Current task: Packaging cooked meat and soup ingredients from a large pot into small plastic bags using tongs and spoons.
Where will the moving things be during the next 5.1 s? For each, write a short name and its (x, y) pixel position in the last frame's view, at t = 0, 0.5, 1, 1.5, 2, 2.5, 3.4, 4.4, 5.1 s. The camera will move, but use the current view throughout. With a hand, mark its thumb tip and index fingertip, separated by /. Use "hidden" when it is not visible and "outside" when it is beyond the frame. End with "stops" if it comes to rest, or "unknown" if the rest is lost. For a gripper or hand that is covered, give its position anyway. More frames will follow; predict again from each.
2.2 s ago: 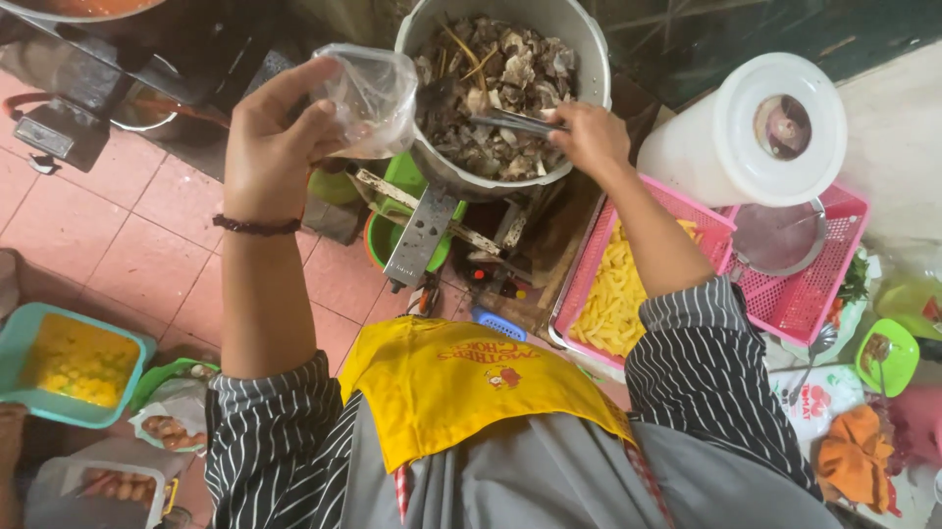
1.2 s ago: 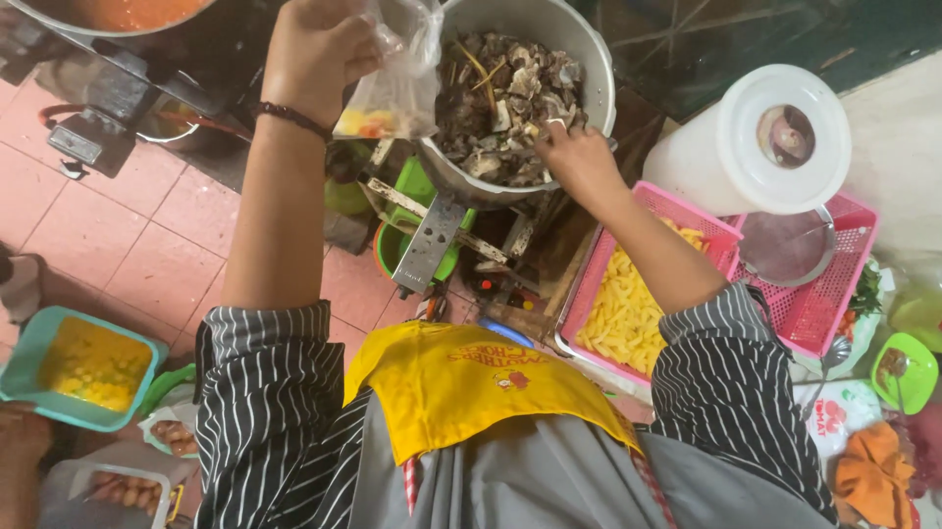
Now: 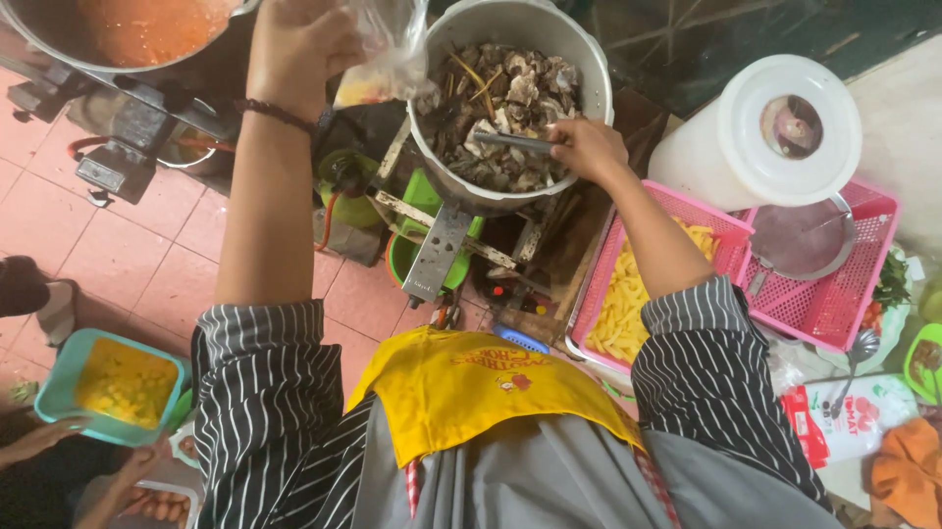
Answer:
metal tongs: (518, 141) (550, 50) (572, 128) (849, 280) outside (724, 464) outside (819, 300) (751, 226)
clear plastic bag of soup ingredients: (386, 56) (449, 87) (506, 102) (699, 163) (840, 351) (789, 386) hidden (800, 412) (800, 412)
clear plastic bag of soup ingredients: hidden hidden hidden (685, 383) (685, 383) (685, 383) (835, 423) (689, 250) (624, 221)
left hand: (347, 15)/(348, 11) (422, 57)/(437, 19) (480, 90)/(506, 53) (603, 135)/(655, 112) (793, 317)/(821, 312) (738, 352)/(766, 346) (764, 354)/(787, 387) (643, 247)/(651, 218) (580, 229)/(583, 195)
right hand: (552, 154)/(555, 143) (570, 112)/(577, 103) (608, 147)/(617, 130) (835, 341)/(870, 322) outside (682, 452)/(689, 466) (888, 433)/(917, 437) (886, 343)/(892, 312) (830, 247)/(816, 216)

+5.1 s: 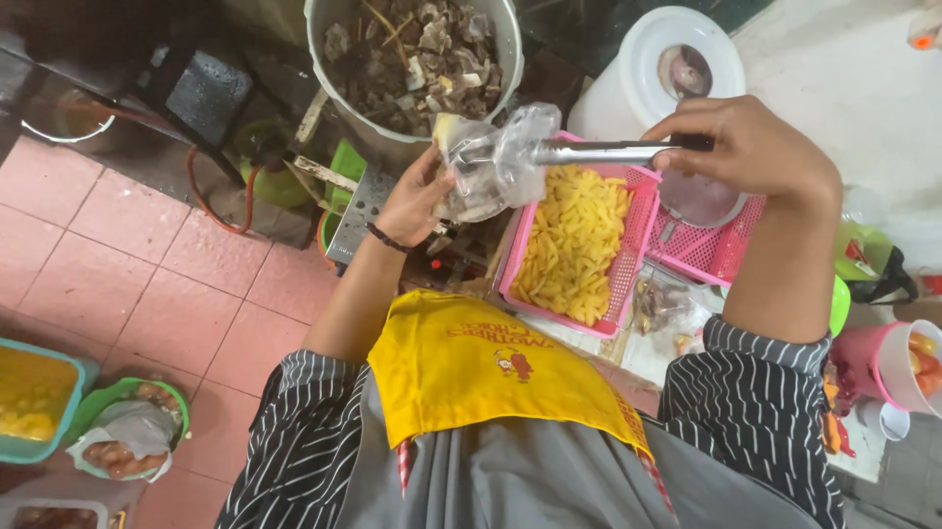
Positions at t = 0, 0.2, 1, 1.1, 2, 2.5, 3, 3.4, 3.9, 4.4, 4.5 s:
metal tongs: (596, 151) (573, 159) (569, 188) (573, 190) (562, 188) (709, 258) (763, 426) (852, 388) (775, 311) (784, 266) (804, 264)
clear plastic bag of soup ingredients: (493, 162) (486, 168) (482, 168) (480, 168) (489, 192) (568, 270) (669, 404) (780, 365) (730, 301) hidden hidden
clear plastic bag of soup ingredients: (659, 306) (659, 306) (659, 306) (659, 306) (659, 306) (659, 306) (659, 306) (658, 294) (657, 283) (711, 279) (726, 266)
left hand: (454, 173)/(458, 140) (445, 177)/(451, 147) (423, 173)/(444, 131) (421, 169)/(446, 128) (438, 168)/(471, 162) (535, 232)/(567, 237) (612, 330)/(613, 337) (661, 293)/(662, 282) (638, 269)/(638, 253) (695, 247)/(698, 246) (706, 247)/(706, 241)
right hand: (661, 164)/(650, 136) (634, 164)/(621, 145) (611, 195)/(604, 180) (620, 190)/(615, 182) (599, 200)/(596, 177) (674, 323)/(718, 277) (703, 419)/(714, 430) (791, 379)/(806, 386) (732, 322)/(741, 330) (724, 277)/(739, 282) (736, 271)/(748, 275)

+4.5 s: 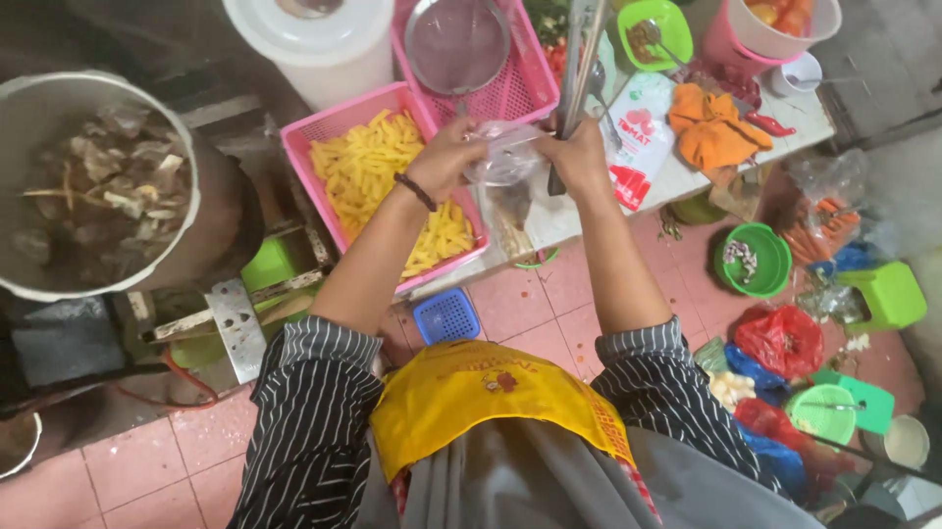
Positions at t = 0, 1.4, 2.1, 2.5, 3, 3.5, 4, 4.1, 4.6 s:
metal tongs: (577, 85) (144, 213) (174, 162) (161, 129) (97, 76) (131, 134) (219, 217) (199, 214) (211, 238)
clear plastic bag of soup ingredients: (503, 159) (193, 238) (185, 208) (169, 199) (137, 278) (158, 437) (185, 469) (188, 464) (171, 446)
left hand: (489, 145)/(487, 137) (113, 137)/(108, 142) (116, 125)/(109, 125) (73, 138)/(79, 143) (73, 245)/(77, 241) (143, 425)/(153, 433) (185, 466)/(185, 471) (191, 465)/(198, 463) (188, 451)/(188, 442)
right hand: (530, 142)/(546, 134) (178, 217)/(152, 190) (193, 137)/(192, 135) (223, 114)/(203, 97) (165, 77)/(151, 63) (176, 120)/(171, 108) (250, 206)/(232, 184) (232, 208)/(215, 185) (224, 246)/(220, 241)

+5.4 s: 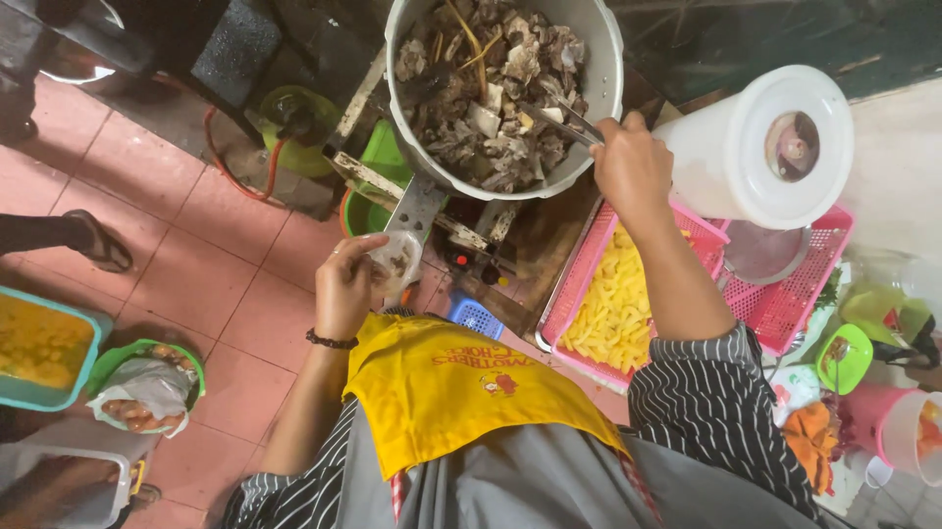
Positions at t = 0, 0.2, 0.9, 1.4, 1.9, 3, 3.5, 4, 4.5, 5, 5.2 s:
metal tongs: (571, 126) (536, 128) (633, 90) (541, 133) (524, 124) (562, 133) (604, 82) (484, 134) (533, 137) (495, 106) (467, 102)
clear plastic bag of soup ingredients: (393, 263) (399, 258) (393, 252) (399, 248) (395, 253) (393, 254) (410, 250) (394, 247) (386, 250) stops
left hand: (362, 259)/(382, 241) (370, 255)/(389, 240) (367, 245)/(382, 229) (370, 242)/(385, 226) (367, 247)/(382, 232) (368, 247)/(383, 232) (381, 245)/(396, 228) (368, 247)/(381, 230) (364, 249)/(377, 232) stops
right hand: (592, 149)/(598, 132) (563, 145)/(567, 128) (659, 121)/(665, 107) (577, 149)/(578, 133) (553, 139)/(559, 119) (595, 152)/(598, 139) (622, 117)/(637, 100) (516, 150)/(519, 133) (569, 151)/(570, 140) (526, 137)/(527, 108) (501, 119)/(500, 104)

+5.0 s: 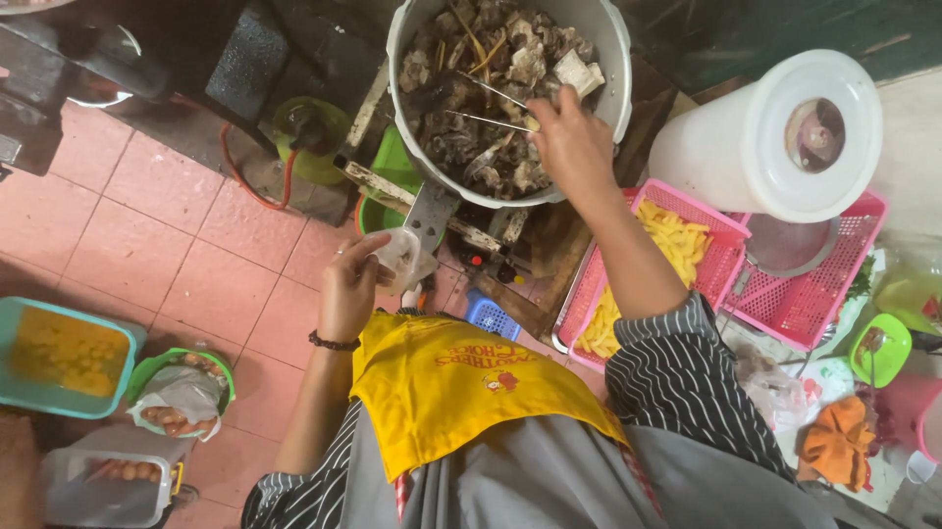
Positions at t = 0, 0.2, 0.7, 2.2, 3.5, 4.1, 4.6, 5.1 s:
metal tongs: (497, 107) (470, 104) (579, 45) (524, 91) (552, 141) (798, 198) (830, 506) (753, 492)
clear plastic bag of soup ingredients: (399, 260) (393, 258) (388, 261) (403, 264) (451, 173) (584, 169) (836, 339) (699, 318)
left hand: (373, 257)/(387, 239) (368, 260)/(381, 240) (364, 261)/(376, 241) (380, 261)/(394, 239) (431, 84)/(479, 49) (564, 98)/(628, 70) (815, 296)/(890, 311) (687, 275)/(706, 275)
right hand: (531, 138)/(531, 108) (505, 120)/(503, 105) (597, 82)/(610, 60) (545, 113)/(555, 94) (608, 170)/(603, 153) (804, 264)/(860, 237) (780, 524)/(814, 528) (702, 488)/(719, 504)

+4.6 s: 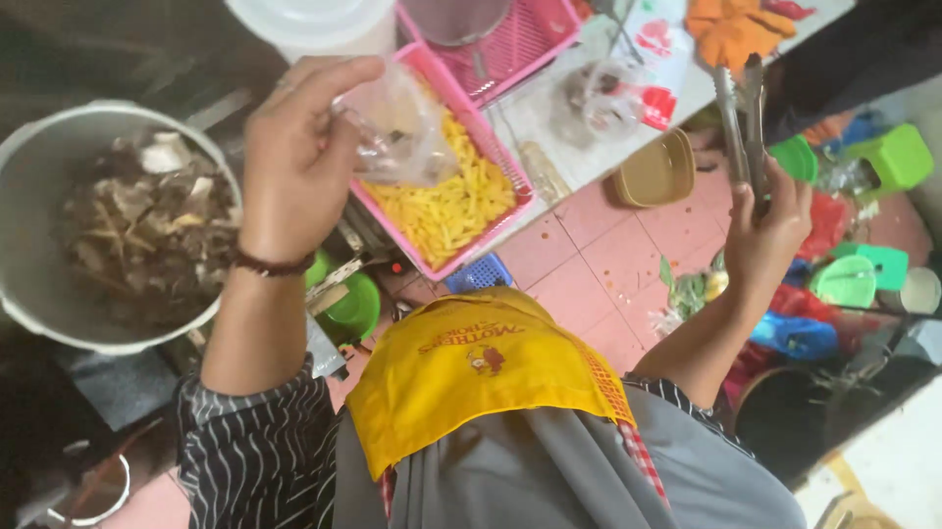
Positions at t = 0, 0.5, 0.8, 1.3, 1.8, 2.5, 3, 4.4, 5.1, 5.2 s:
metal tongs: (743, 132) (736, 174) (664, 116) (617, 67) (615, 62) (599, 138) (594, 127) stops
clear plastic bag of soup ingredients: (395, 129) (547, 118) (518, 108) (520, 87) stops
left hand: (344, 127)/(374, 69) (493, 111)/(502, 91) (488, 110)/(490, 79) (462, 239)/(460, 220) (450, 278)/(448, 260) (481, 295)/(475, 274) (541, 353)/(528, 319) (659, 250)/(655, 243) (673, 175)/(664, 162) (671, 149)/(661, 136)
right hand: (741, 191)/(764, 160) (698, 223)/(729, 214) (646, 157)/(669, 145) (631, 96)/(636, 88) (597, 105)/(608, 97) (601, 172)/(611, 157) (605, 168)/(622, 138) (674, 129)/(672, 99) (677, 94)/(679, 89) (695, 81)/(697, 78)

